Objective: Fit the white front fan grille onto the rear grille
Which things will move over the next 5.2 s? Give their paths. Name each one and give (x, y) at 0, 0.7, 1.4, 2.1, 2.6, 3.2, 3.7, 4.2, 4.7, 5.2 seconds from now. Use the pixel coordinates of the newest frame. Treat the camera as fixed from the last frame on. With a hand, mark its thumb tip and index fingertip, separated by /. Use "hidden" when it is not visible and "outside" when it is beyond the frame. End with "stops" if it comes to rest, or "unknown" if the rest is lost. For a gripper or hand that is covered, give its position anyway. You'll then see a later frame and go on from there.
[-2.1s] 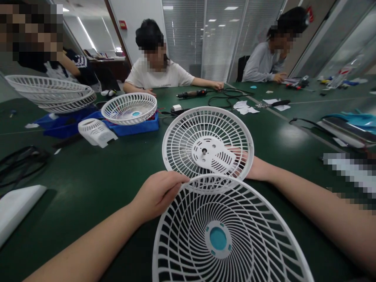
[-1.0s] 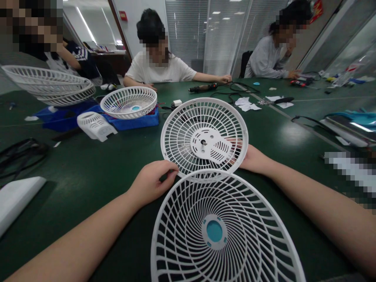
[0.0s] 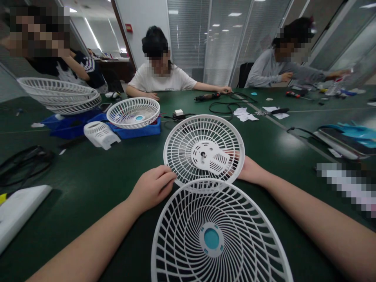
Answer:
white spiral front fan grille with blue center cap: (211, 238) (207, 235) (214, 232) (217, 229) (205, 164) (204, 157) stops
white rear fan grille with motor mount: (204, 153) (204, 153) (202, 153) (203, 152) (205, 155) (208, 160) (206, 159) hidden hidden hidden
left hand: (172, 179)/(176, 178) (178, 194)/(185, 184) (182, 197)/(186, 185) (179, 198)/(183, 186) (180, 195)/(173, 188) (176, 183)/(163, 178) (176, 182)/(166, 153) stops
right hand: (225, 174)/(219, 155) (225, 176)/(218, 157) (226, 177)/(218, 157) (236, 168)/(232, 140) (235, 170)/(238, 143) (240, 164)/(243, 141) (238, 169)/(242, 140) (241, 172)/(241, 144) (242, 171)/(244, 143) (240, 175)/(242, 147)

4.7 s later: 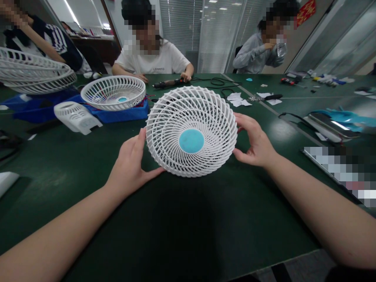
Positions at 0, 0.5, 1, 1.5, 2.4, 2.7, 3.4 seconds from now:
left hand: (163, 165)/(145, 129) (161, 167)/(144, 128) (161, 166)/(143, 128) (157, 159)/(145, 126) stops

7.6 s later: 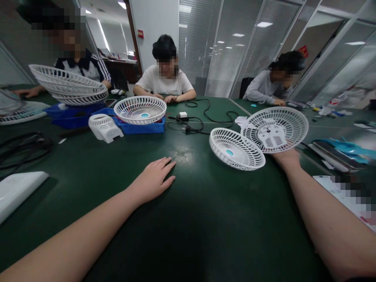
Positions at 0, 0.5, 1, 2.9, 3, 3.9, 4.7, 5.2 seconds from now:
white spiral front fan grille with blue center cap: (235, 150) (223, 169) (199, 206) (222, 224) (230, 207) (213, 161) stops
white rear fan grille with motor mount: (273, 131) (249, 139) (215, 151) (213, 153) hidden hidden hidden hidden
left hand: (175, 177)/(176, 163) (175, 177)/(176, 163) (178, 175)/(179, 160) (182, 197)/(187, 186) (182, 193)/(185, 185) (180, 179)/(169, 186) (181, 183)/(178, 144) (181, 184)/(179, 145)

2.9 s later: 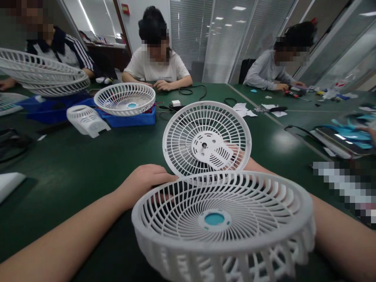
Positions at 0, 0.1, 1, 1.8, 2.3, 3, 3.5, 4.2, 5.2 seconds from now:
white spiral front fan grille with blue center cap: (215, 219) (223, 202) (206, 153) (206, 153) (207, 154) (207, 154) (200, 148) stops
left hand: (172, 194)/(178, 181) (171, 189)/(175, 180) (169, 175)/(157, 183) (171, 179)/(160, 137) (171, 180)/(163, 137) (169, 176)/(160, 138) (168, 166)/(164, 144) (165, 169)/(167, 159) (166, 169)/(166, 161)

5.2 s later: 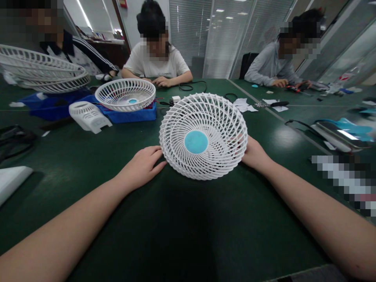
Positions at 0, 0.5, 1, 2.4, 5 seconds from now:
white spiral front fan grille with blue center cap: (199, 140) (197, 141) (198, 143) (198, 144) (289, 105)
left hand: (166, 163)/(167, 155) (167, 162)/(167, 156) (166, 162)/(168, 155) (164, 164)/(167, 154) (157, 158)/(160, 159)
right hand: (232, 149)/(225, 143) (241, 139)/(241, 133) (242, 139)/(241, 131) (248, 140)/(247, 131) (274, 123)/(299, 119)

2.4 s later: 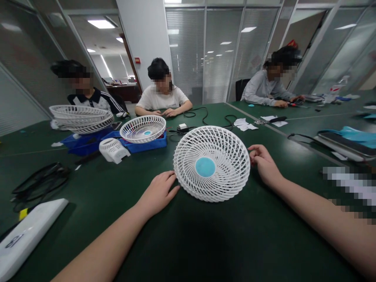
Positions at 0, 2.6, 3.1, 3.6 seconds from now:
white spiral front fan grille with blue center cap: (207, 166) (284, 122) hidden hidden
left hand: (178, 188)/(180, 178) (172, 182)/(174, 184) (165, 182)/(170, 180) (159, 186)/(171, 180)
right hand: (252, 158)/(250, 150) (274, 139)/(298, 132) unknown

